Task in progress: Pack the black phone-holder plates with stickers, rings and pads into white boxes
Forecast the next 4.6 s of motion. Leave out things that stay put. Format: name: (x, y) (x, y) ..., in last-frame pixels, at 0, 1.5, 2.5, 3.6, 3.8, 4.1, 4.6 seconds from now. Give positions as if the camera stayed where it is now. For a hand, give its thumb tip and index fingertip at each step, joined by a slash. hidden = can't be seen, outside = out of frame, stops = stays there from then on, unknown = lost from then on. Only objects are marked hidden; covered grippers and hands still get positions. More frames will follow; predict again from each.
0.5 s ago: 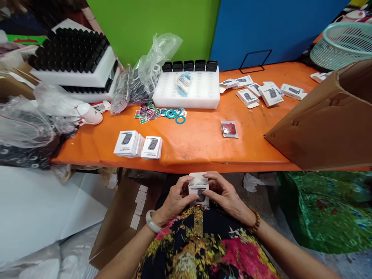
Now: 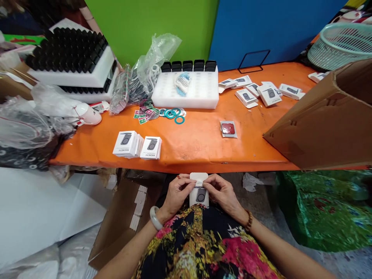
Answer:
white phone-holder box: (151, 146) (151, 146) (148, 146) (197, 171) stops
red adhesive pad in clear packet: (228, 129) (228, 129) (228, 129) (228, 129) (228, 129) (226, 131) (218, 145)
left hand: (195, 183)/(197, 184) (194, 187)/(193, 186) (147, 153)/(156, 149) (198, 152)/(211, 171) (192, 151)/(207, 167) (192, 155)/(205, 170) (191, 158)/(203, 167)
right hand: (204, 183)/(206, 184) (197, 186)/(196, 188) (225, 101)/(225, 95) (215, 156)/(211, 152) (226, 128)/(223, 121) (228, 131)/(227, 122) (222, 138)/(222, 133)

